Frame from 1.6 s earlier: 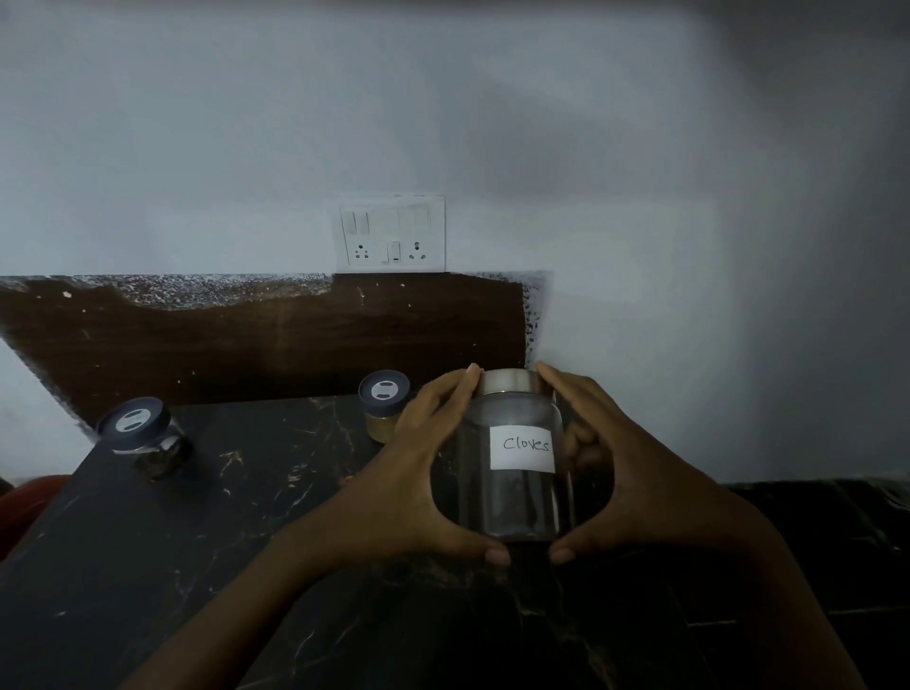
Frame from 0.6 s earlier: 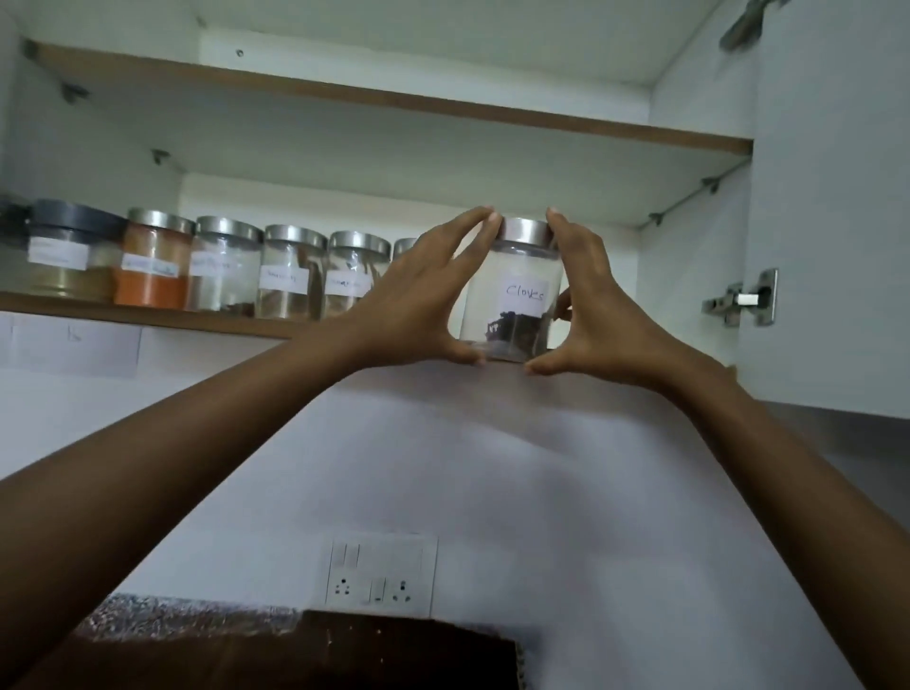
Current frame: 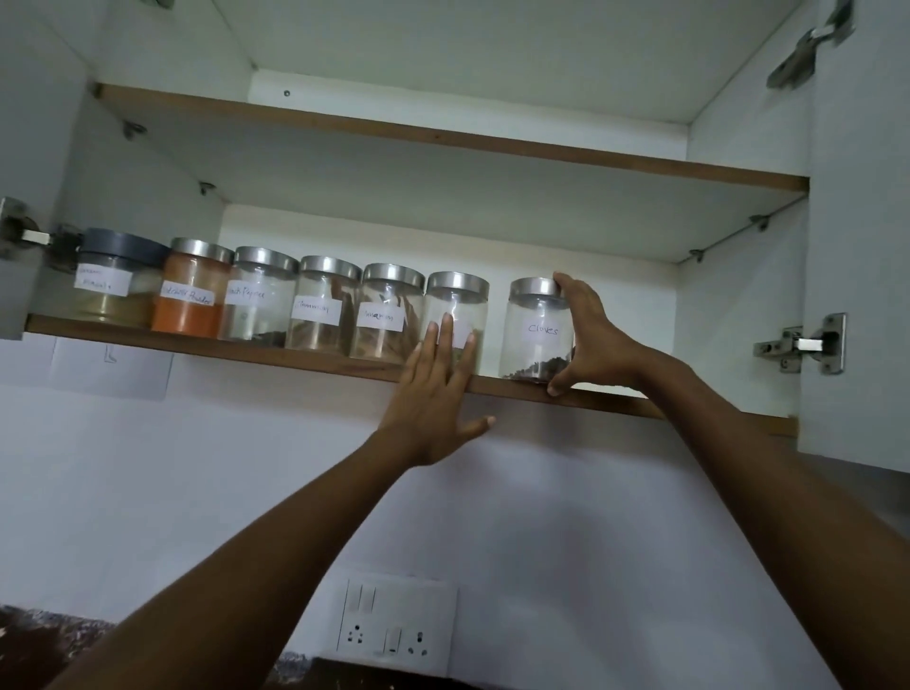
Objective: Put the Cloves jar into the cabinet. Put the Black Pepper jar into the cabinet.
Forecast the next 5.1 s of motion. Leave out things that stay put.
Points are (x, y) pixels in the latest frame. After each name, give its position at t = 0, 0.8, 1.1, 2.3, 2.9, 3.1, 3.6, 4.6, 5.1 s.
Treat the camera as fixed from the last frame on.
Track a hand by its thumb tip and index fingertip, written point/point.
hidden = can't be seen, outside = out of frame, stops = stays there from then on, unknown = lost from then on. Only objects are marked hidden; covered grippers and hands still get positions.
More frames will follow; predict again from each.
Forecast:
steel-lid Cloves jar: (539, 330) (518, 330) stops
left hand: (496, 410)/(468, 326) (488, 420)/(468, 329) (399, 488)/(415, 457) outside outside outside outside outside outside
right hand: (547, 391)/(556, 274) (510, 375)/(576, 303) (466, 472)/(512, 396) outside outside outside outside unknown

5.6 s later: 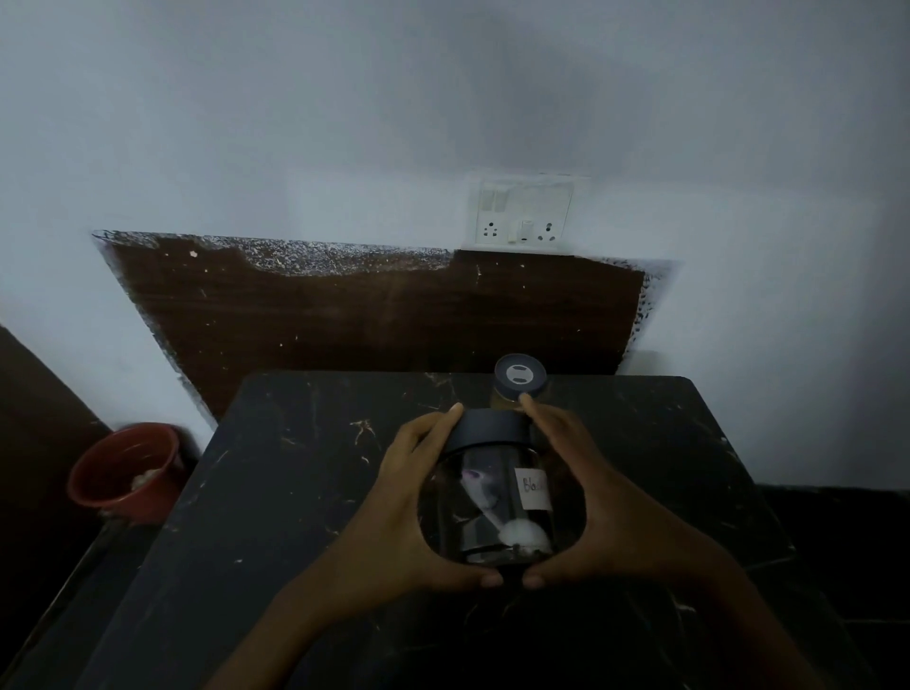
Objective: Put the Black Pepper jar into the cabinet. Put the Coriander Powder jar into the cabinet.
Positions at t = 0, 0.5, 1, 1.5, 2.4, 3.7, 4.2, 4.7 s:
grey-lid Black Pepper jar: (495, 488) (499, 493) (501, 492) (502, 476) outside outside outside outside
left hand: (501, 577)/(464, 398) (500, 580)/(470, 398) (496, 575)/(469, 401) (494, 564)/(473, 388) (715, 1)/outside outside outside (703, 94)/(708, 105)
right hand: (517, 576)/(526, 390) (523, 583)/(525, 395) (526, 580)/(526, 395) (533, 564)/(525, 387) (762, 27)/outside outside outside (807, 50)/(806, 27)

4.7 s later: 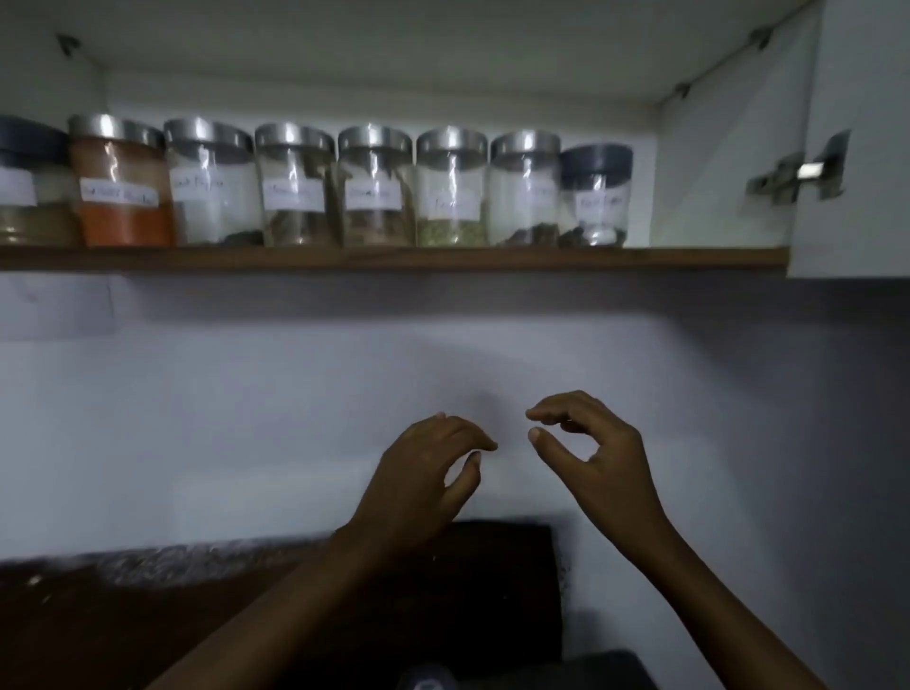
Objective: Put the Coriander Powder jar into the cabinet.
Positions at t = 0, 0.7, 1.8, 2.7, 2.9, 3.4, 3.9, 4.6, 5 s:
grey-lid Coriander Powder jar: (428, 679) outside outside outside outside outside outside outside outside
left hand: (479, 451)/(493, 449) outside outside outside outside outside outside outside outside
right hand: (531, 430)/(523, 416) outside/(446, 679) outside outside outside outside outside outside outside

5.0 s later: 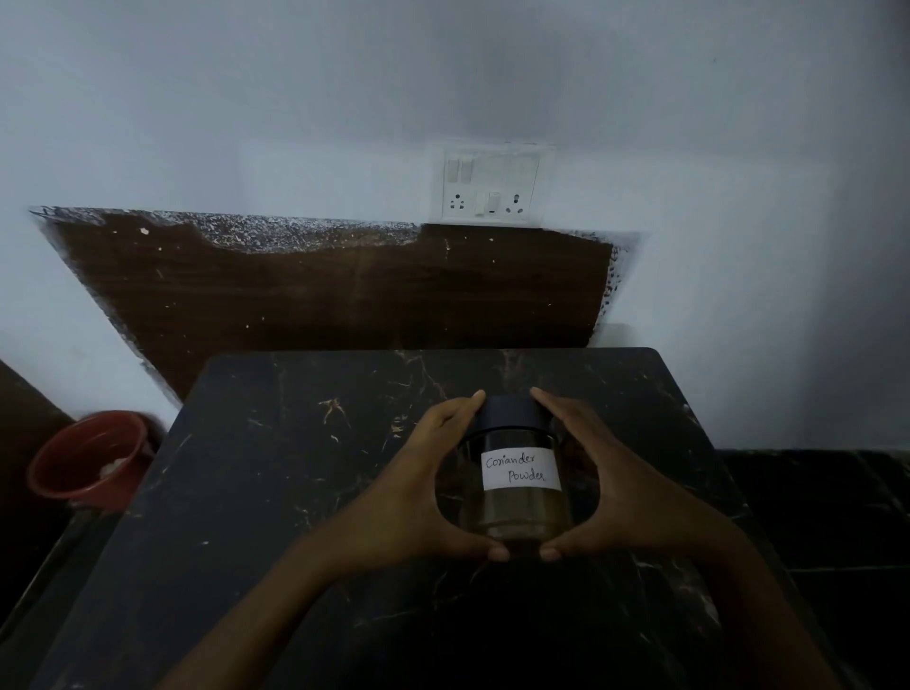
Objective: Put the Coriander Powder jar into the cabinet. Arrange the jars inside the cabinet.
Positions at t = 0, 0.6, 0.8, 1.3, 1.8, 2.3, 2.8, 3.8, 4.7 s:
grey-lid Coriander Powder jar: (513, 469) (605, 251) outside outside outside outside outside stops
left hand: (506, 552)/(487, 385) (589, 354)/(608, 110) (759, 106)/outside unknown
right hand: (536, 555)/(529, 384) (629, 357)/(662, 131) (776, 133)/outside unknown

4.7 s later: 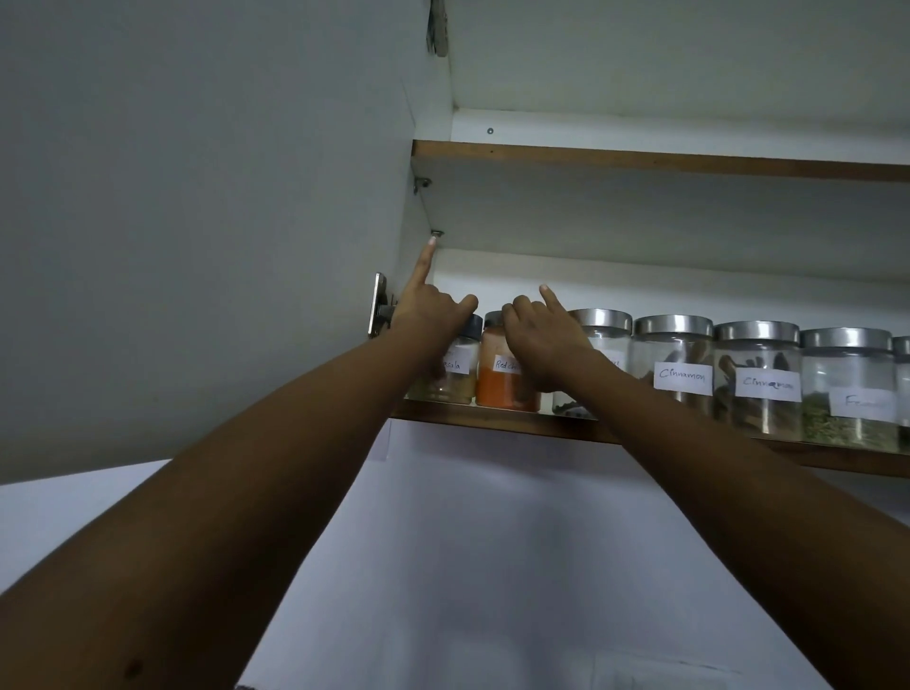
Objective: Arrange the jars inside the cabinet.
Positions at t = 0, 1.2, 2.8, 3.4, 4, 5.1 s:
steel-lid Black Pepper jar: (594, 361) (594, 361) (594, 361) (597, 365) (581, 368) (552, 375)
steel-lid Cinnamon jar: (673, 366) (673, 366) (673, 366) (671, 372) (647, 374) (601, 380)
left hand: (446, 360)/(460, 298) (459, 351)/(459, 316) (539, 316)/(517, 308) (616, 387)/(597, 307) (579, 393)/(581, 317) (547, 390)/(556, 330)
right hand: (514, 367)/(504, 309) (496, 388)/(480, 329) (589, 320)/(585, 313) (671, 395)/(669, 296) (654, 379)/(644, 325) (606, 391)/(591, 340)

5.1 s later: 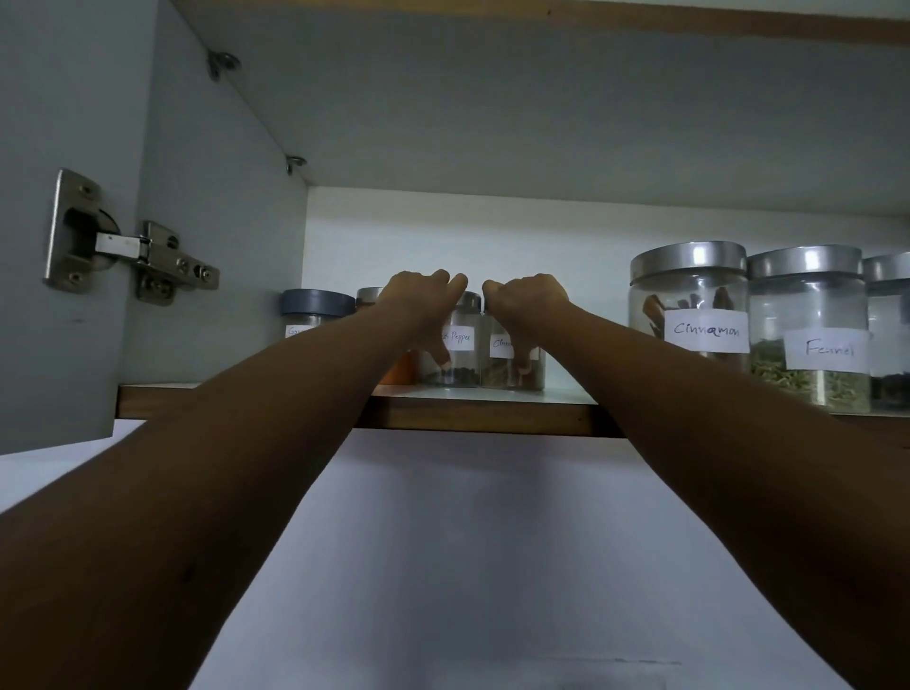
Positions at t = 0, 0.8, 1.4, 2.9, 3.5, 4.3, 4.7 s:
steel-lid Cinnamon jar: (690, 316) (690, 316) (690, 316) (691, 328) (621, 337) (582, 346) (580, 346)
steel-lid Fennel jar: (808, 329) (808, 329) (808, 329) (805, 331) (700, 343) (650, 350) (647, 350)
left hand: (445, 360)/(456, 282) (453, 349)/(451, 259) (506, 353)/(486, 359) (699, 381)/(686, 252) (613, 367)/(620, 273) (586, 366)/(588, 288) (583, 364)/(583, 289)
right hand: (519, 357)/(499, 294) (513, 338)/(497, 284) (512, 284)/(526, 288) (822, 390)/(791, 253) (709, 351)/(699, 268) (661, 359)/(642, 299) (653, 356)/(633, 299)

